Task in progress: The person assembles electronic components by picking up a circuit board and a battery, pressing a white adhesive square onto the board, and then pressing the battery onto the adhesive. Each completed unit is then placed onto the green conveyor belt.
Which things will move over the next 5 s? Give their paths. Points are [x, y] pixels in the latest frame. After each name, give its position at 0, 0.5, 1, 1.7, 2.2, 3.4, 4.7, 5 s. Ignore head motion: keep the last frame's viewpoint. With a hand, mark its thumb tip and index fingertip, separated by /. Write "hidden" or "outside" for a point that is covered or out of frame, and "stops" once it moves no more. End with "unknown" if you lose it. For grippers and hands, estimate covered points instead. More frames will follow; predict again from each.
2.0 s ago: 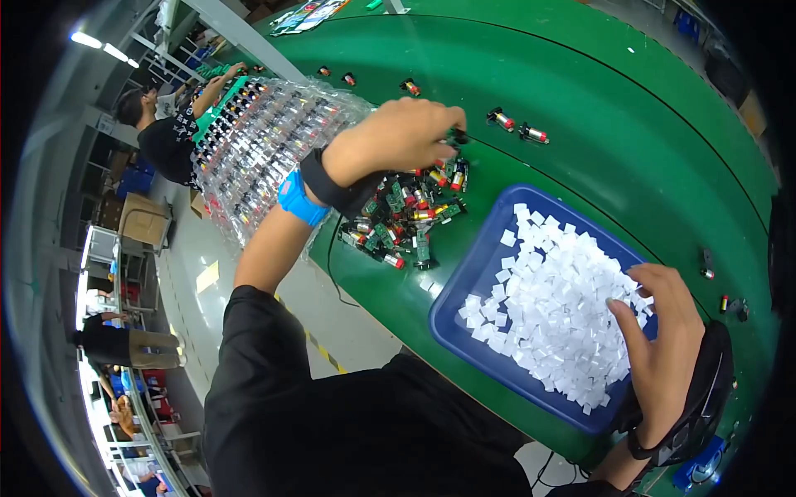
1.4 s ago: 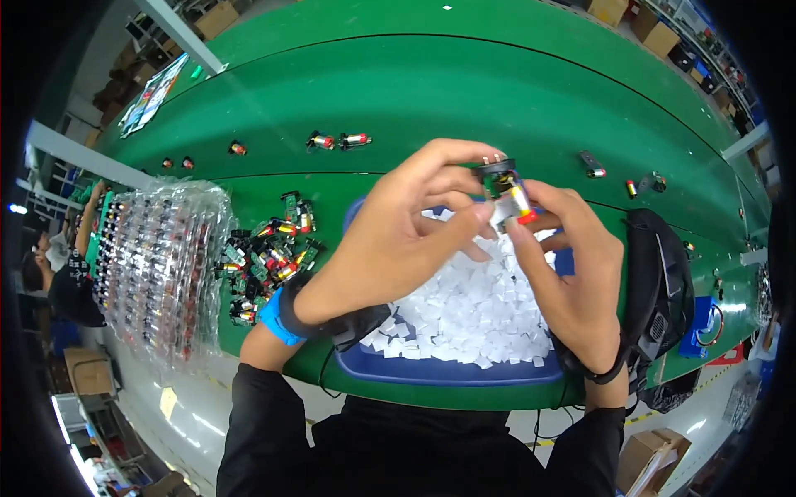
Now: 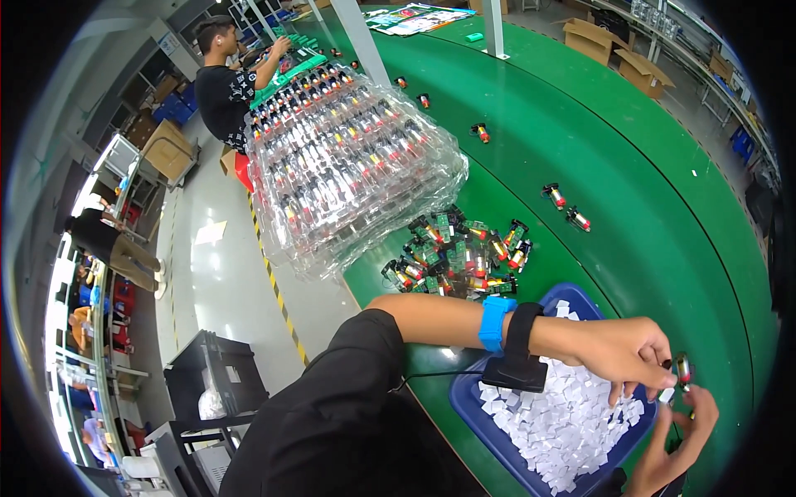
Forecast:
circuit board with wired battery: [677, 376] [662, 383] [638, 386] [620, 392] [637, 393] [632, 381] [613, 378] [619, 323]
left hand: [670, 382]/[656, 385] [643, 400]/[650, 371] [637, 381]/[647, 369] [653, 363]/[649, 379] [652, 383]/[656, 389] [642, 406]/[675, 377] [635, 407]/[636, 399] [641, 280]/[630, 262]
right hand: [684, 397]/[695, 382] [662, 402]/[665, 387] [642, 400]/[661, 375] [621, 420]/[643, 414] [640, 412]/[660, 408] [643, 425]/[675, 412] [624, 424]/[649, 405] [602, 436]/[622, 428]

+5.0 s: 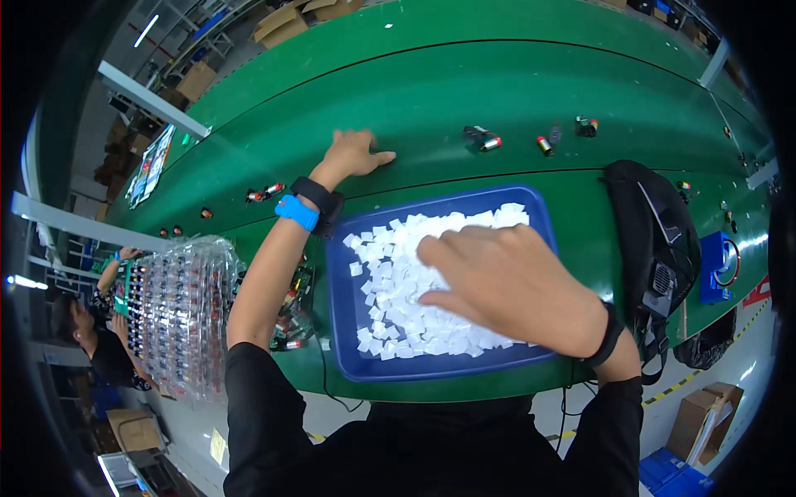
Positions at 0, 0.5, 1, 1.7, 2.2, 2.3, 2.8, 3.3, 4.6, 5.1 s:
circuit board with wired battery: [379, 203] [345, 163] stops
circuit board with wired battery: [483, 138] [473, 128] [398, 212] [386, 198] [398, 218] [408, 224] [402, 232] [405, 227] [405, 230] [412, 204]
left hand: [398, 148]/[384, 149] [466, 128]/[454, 126] [404, 245]/[398, 214] [401, 241]/[399, 216] [402, 246]/[402, 230] [405, 250]/[405, 237] [396, 236]/[419, 221] [414, 256]/[421, 211] [407, 246]/[403, 207] [418, 218]/[409, 193]
right hand: [438, 286]/[439, 264] [453, 266]/[461, 251] [445, 238]/[444, 221] [444, 230]/[438, 210] [434, 237]/[427, 202] [434, 246]/[428, 214] [435, 248]/[430, 233] [437, 233]/[426, 225] [419, 237]/[424, 227] [429, 242]/[432, 224]

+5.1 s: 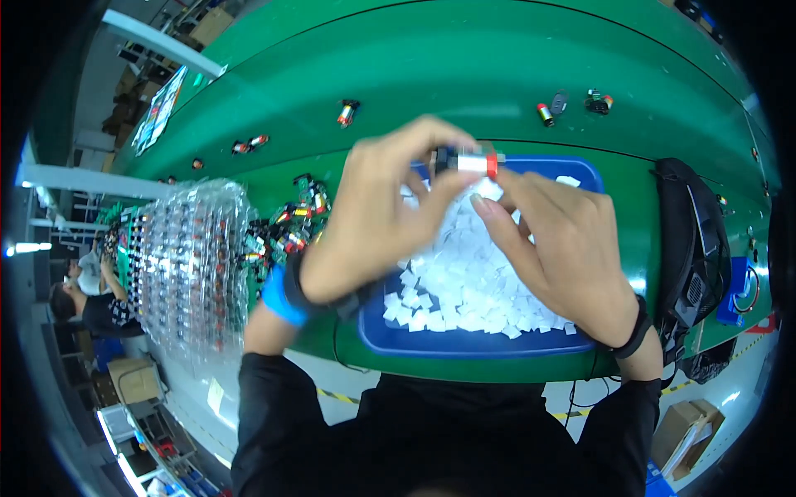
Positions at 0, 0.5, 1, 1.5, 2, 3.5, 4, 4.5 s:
circuit board with wired battery: [465, 163] [366, 116] stops
circuit board with wired battery: hidden hidden [368, 136] [509, 169] [501, 161] [533, 159] [529, 154] [536, 178]
left hand: [473, 182]/[465, 150] [319, 156]/[306, 145] [363, 144]/[368, 117] [490, 216]/[499, 148] [461, 199]/[487, 199] [531, 182]/[513, 142] [514, 182]/[511, 137] [511, 206]/[512, 159]
right hand: [488, 214]/[494, 193] [522, 229]/[537, 206] [510, 227]/[520, 199] [552, 207]/[550, 183] [555, 205]/[542, 176] [564, 177]/[567, 165] [584, 166]/[594, 147] [551, 199]/[563, 155]

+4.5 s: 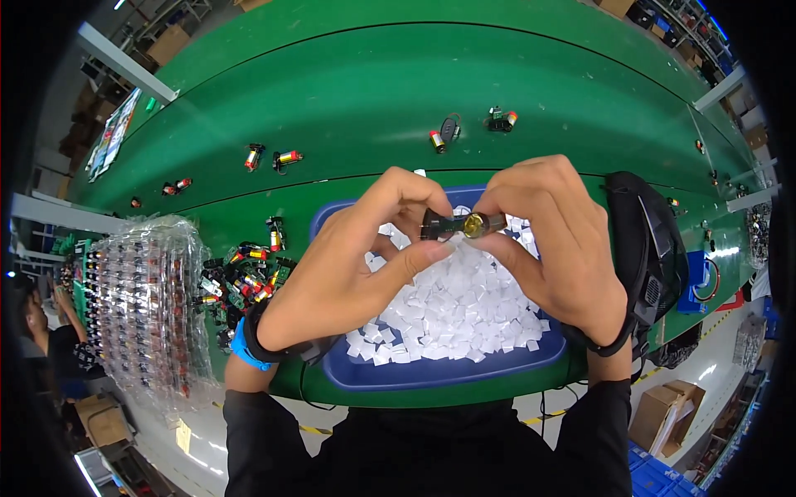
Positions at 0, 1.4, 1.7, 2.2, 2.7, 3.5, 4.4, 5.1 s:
circuit board with wired battery: [463, 225] [453, 240] [457, 238] [466, 228] [466, 254] [340, 131] [294, 148] [294, 148]
circuit board with wired battery: [443, 135] [443, 135] [443, 135] [443, 135] [443, 135] [443, 135] [478, 193] [476, 175]
left hand: [439, 253]/[440, 208] [452, 259]/[472, 224] [463, 264]/[476, 219] [460, 248]/[465, 187] [454, 263]/[471, 210] [346, 130]/[339, 137] [463, 224]/[481, 187] [457, 216]/[460, 180]
right hand: [479, 242]/[488, 204] [493, 258]/[485, 235] [498, 256]/[489, 230] [488, 264]/[508, 232] [479, 273]/[491, 252] [542, 350]/[577, 321] [516, 232]/[514, 209] [504, 202]/[514, 180]

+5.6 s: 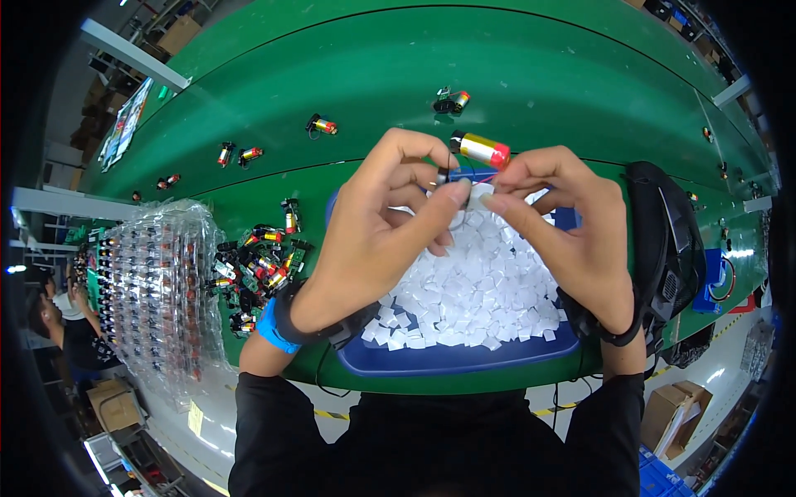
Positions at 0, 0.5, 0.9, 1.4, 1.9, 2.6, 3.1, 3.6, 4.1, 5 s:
circuit board with wired battery: [473, 164] [469, 165] [461, 172] [476, 211] [465, 215] [467, 204] [474, 234] [473, 189] [405, 158] [316, 126]
circuit board with wired battery: [450, 102] [450, 102] [450, 102] [450, 102] [450, 102] [450, 102] [450, 102] [450, 102] [450, 102] [437, 145]
left hand: [459, 192]/[445, 165] [455, 188]/[434, 159] [443, 182]/[425, 152] [441, 201]/[455, 193] [459, 221]/[471, 200] [459, 231]/[468, 167] [456, 245]/[471, 196] [473, 197]/[467, 157] [368, 94]/[346, 98] [418, 141]/[409, 110]
right hand: [494, 206]/[502, 180] [487, 197]/[494, 178] [508, 216]/[509, 179] [491, 228]/[491, 200] [500, 232]/[500, 214] [502, 240]/[516, 201] [487, 250]/[497, 221] [496, 218]/[507, 199] [564, 423]/[588, 490] [526, 221]/[569, 232]

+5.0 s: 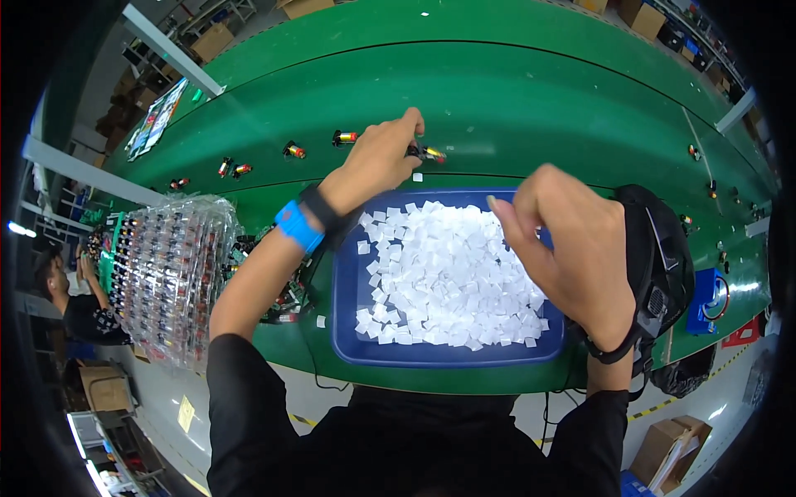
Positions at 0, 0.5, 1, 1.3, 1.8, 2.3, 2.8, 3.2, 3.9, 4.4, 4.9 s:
circuit board with wired battery: [425, 153] [450, 169] [430, 162] [420, 173] [409, 173] [402, 173] [429, 210] [429, 205] [422, 205] [414, 196] [414, 184]
left hand: [422, 160]/[416, 133] [430, 211]/[431, 181] [438, 231]/[434, 210] [438, 220]/[433, 190] [432, 218]/[436, 183] [431, 219]/[429, 181] [435, 272]/[442, 231] [437, 251]/[439, 221] [424, 222]/[438, 222] [432, 217]/[453, 198] [445, 228]/[457, 191]
right hand: [496, 214]/[530, 220] [484, 217]/[484, 204] [496, 208]/[487, 193] [492, 217]/[479, 200] [488, 225]/[481, 207] [496, 198]/[495, 175] [455, 262]/[449, 175] [474, 247]/[469, 192] [466, 240]/[474, 216] [469, 233]/[469, 210] [467, 217]/[471, 208]

